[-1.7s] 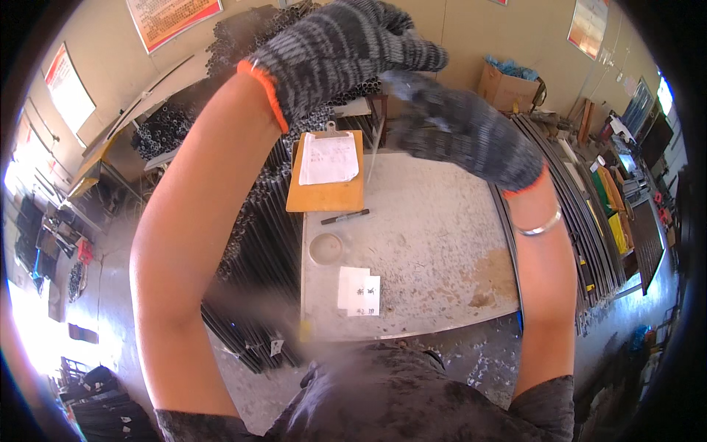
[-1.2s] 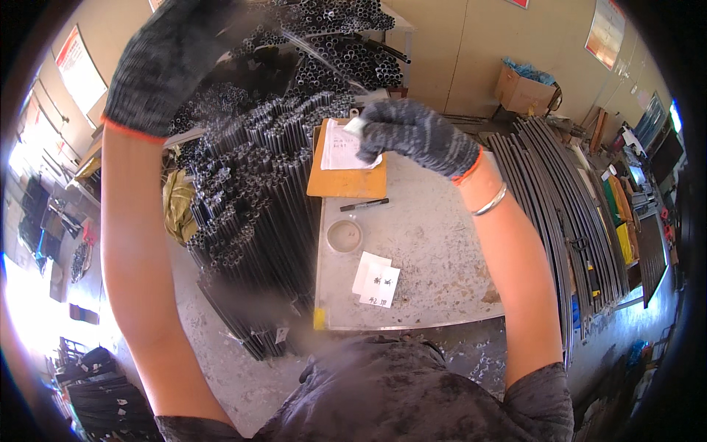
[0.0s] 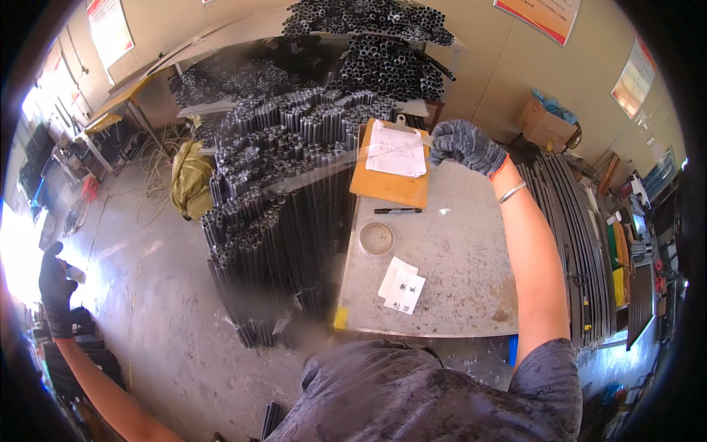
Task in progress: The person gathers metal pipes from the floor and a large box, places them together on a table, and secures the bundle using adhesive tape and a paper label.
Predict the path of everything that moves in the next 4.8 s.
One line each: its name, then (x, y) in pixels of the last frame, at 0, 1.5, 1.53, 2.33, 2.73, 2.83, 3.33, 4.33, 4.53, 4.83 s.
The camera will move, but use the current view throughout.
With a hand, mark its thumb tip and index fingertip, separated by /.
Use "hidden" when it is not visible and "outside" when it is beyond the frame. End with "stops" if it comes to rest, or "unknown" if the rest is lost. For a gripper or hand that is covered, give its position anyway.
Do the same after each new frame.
clear plastic tape strip: (276, 190) (223, 278) (223, 279) (273, 296) (309, 282) (318, 284) (363, 258) (389, 181) (409, 185) (423, 242)
small metal blade: (428, 141) (421, 155) (420, 156) (413, 148) (364, 202) (352, 221) (407, 238) hidden hidden hidden
right hand: (439, 141)/(436, 144) (431, 154)/(431, 157) (431, 155)/(430, 159) (423, 148)/(422, 153) (379, 201)/(376, 198) (371, 217)/(366, 213) (424, 235)/(424, 227) (468, 189)/(459, 192) (471, 182)/(461, 188) (468, 188)/(458, 196)

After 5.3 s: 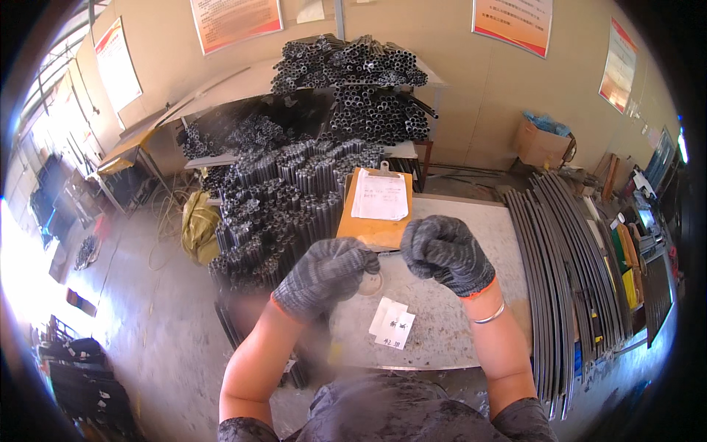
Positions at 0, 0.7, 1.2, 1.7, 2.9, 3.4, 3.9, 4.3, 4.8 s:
clear plastic tape strip: (384, 254) (378, 276) (402, 260) (380, 247) (245, 244) (243, 255) (247, 283) (192, 245) (244, 204)
small metal blade: hidden (402, 248) (398, 233) (394, 220) hidden hidden hidden hidden hidden
left hand: (365, 253)/(372, 256) (358, 240)/(377, 241) (383, 255)/(396, 266) (390, 276)/(390, 263) (95, 182)/(104, 167) (111, 231)/(107, 229) (120, 173)/(129, 170) (141, 73)/(157, 87) (173, 14)/(189, 33)
right hand: (428, 248)/(423, 254) (413, 245)/(408, 237) (415, 218)/(407, 203) (423, 221)/(412, 209) (371, 275)/(368, 273) (382, 249)/(378, 255) (388, 260)/(388, 257) (297, 314)/(287, 308) (296, 316)/(288, 305)

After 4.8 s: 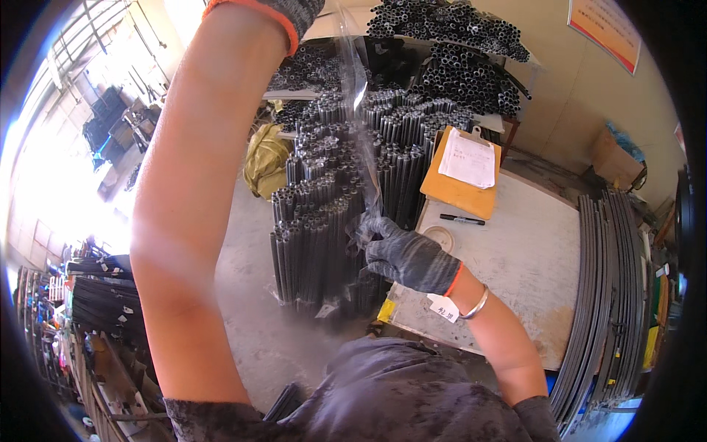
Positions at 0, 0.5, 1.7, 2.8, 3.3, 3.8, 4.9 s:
clear plastic tape strip: (359, 122) (389, 144) (415, 117) (440, 160) (430, 135) (473, 110) (330, 214)
left hand: outside outside (355, 38)/(370, 48) (444, 128)/(450, 142) (370, 43)/(386, 47) outside (181, 240)/(184, 246)
right hand: (369, 261)/(362, 248) (458, 304)/(461, 305) (581, 260)/(579, 260) (570, 291)/(566, 293) (579, 317)/(576, 316) (595, 205)/(602, 163) (477, 195)/(475, 197)

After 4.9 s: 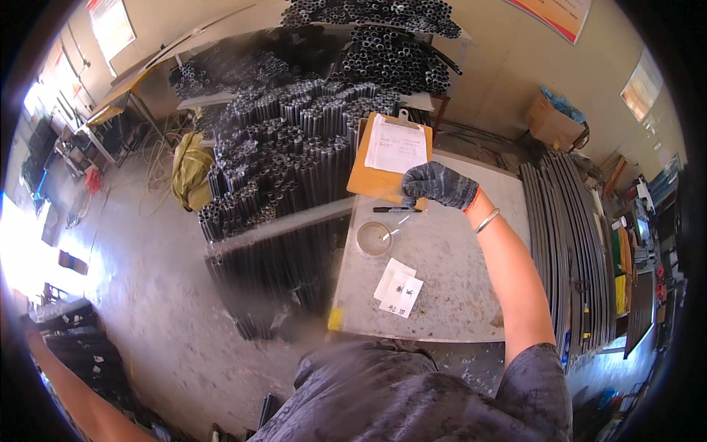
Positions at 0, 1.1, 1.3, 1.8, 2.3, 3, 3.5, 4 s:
clear plastic tape strip: (254, 234) (328, 292) (351, 297) (367, 300) (358, 244) (365, 268) (398, 268) (384, 257)
small metal blade: hidden hidden hidden (395, 298) (439, 271) (435, 248) (431, 230) (416, 228)
left hand: (120, 286)/(124, 291) (316, 270)/(322, 253) (378, 262)/(381, 271) (399, 271)/(391, 288) (335, 251)/(339, 263) (344, 292)/(354, 291) (384, 278)/(381, 284) (380, 265)/(379, 274)
right hand: (409, 188)/(407, 191) (373, 272)/(367, 267) (382, 288)/(372, 275) (405, 294)/(401, 279) (450, 266)/(448, 263) (370, 268)/(376, 261) (433, 246)/(440, 251) (422, 238)/(425, 241)

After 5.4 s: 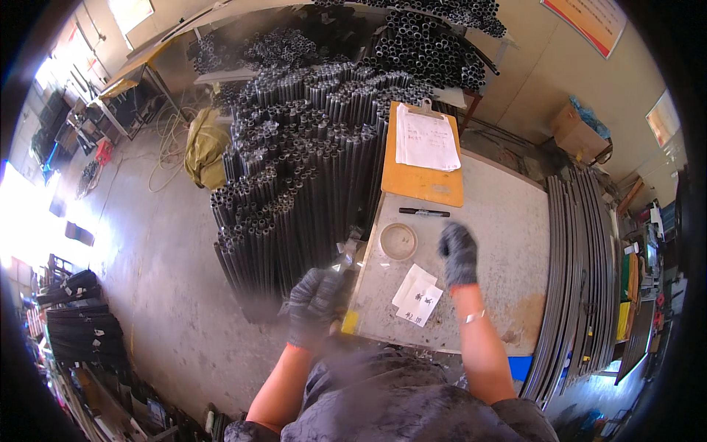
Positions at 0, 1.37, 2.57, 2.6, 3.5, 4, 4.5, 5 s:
clear plastic tape strip: (348, 252) (402, 277) (415, 274) (416, 276) (436, 282) (432, 281) (447, 300) (461, 320)
white paper label with black characters: (420, 302) (420, 302) (448, 305) (448, 306) (449, 307) (447, 320) (454, 329) (448, 340)
left hand: (337, 278)/(342, 281) (400, 291)/(400, 289) (445, 306)/(445, 294) (448, 307)/(449, 296) (469, 310)/(468, 297) (463, 304)/(466, 297) (473, 322)/(479, 305) (473, 327)/(479, 315)
right hand: (445, 233)/(443, 225) (404, 305)/(408, 293) (472, 319)/(474, 311) (471, 316)/(474, 308) (465, 308)/(468, 301) (465, 311)/(470, 302) (474, 317)/(479, 310) (467, 332)/(476, 319)

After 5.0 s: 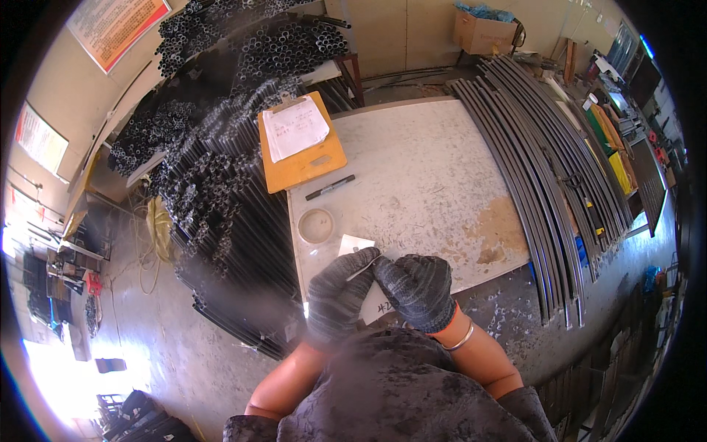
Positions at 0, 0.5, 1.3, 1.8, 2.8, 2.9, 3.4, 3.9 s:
clear plastic tape strip: (359, 273) (360, 267) (354, 299) (348, 299) (337, 298) (330, 302) (333, 290) (307, 322)
white paper label with black characters: (374, 296) (375, 296) (386, 280) (387, 287) (377, 283) (385, 282) (399, 289) (386, 318)
left hand: (377, 275)/(380, 259) (370, 267)/(372, 256) (380, 296)/(371, 284) (382, 300)/(383, 275) (340, 257)/(336, 255) (321, 245)/(316, 245) (280, 242)/(272, 241) (228, 310)/(225, 301)
right hand: (389, 281)/(380, 264) (383, 290)/(380, 265) (379, 295)/(387, 269) (391, 296)/(384, 283) (381, 273)/(379, 261) (386, 268)/(384, 259) (398, 276)/(394, 266) (380, 298)/(373, 292)

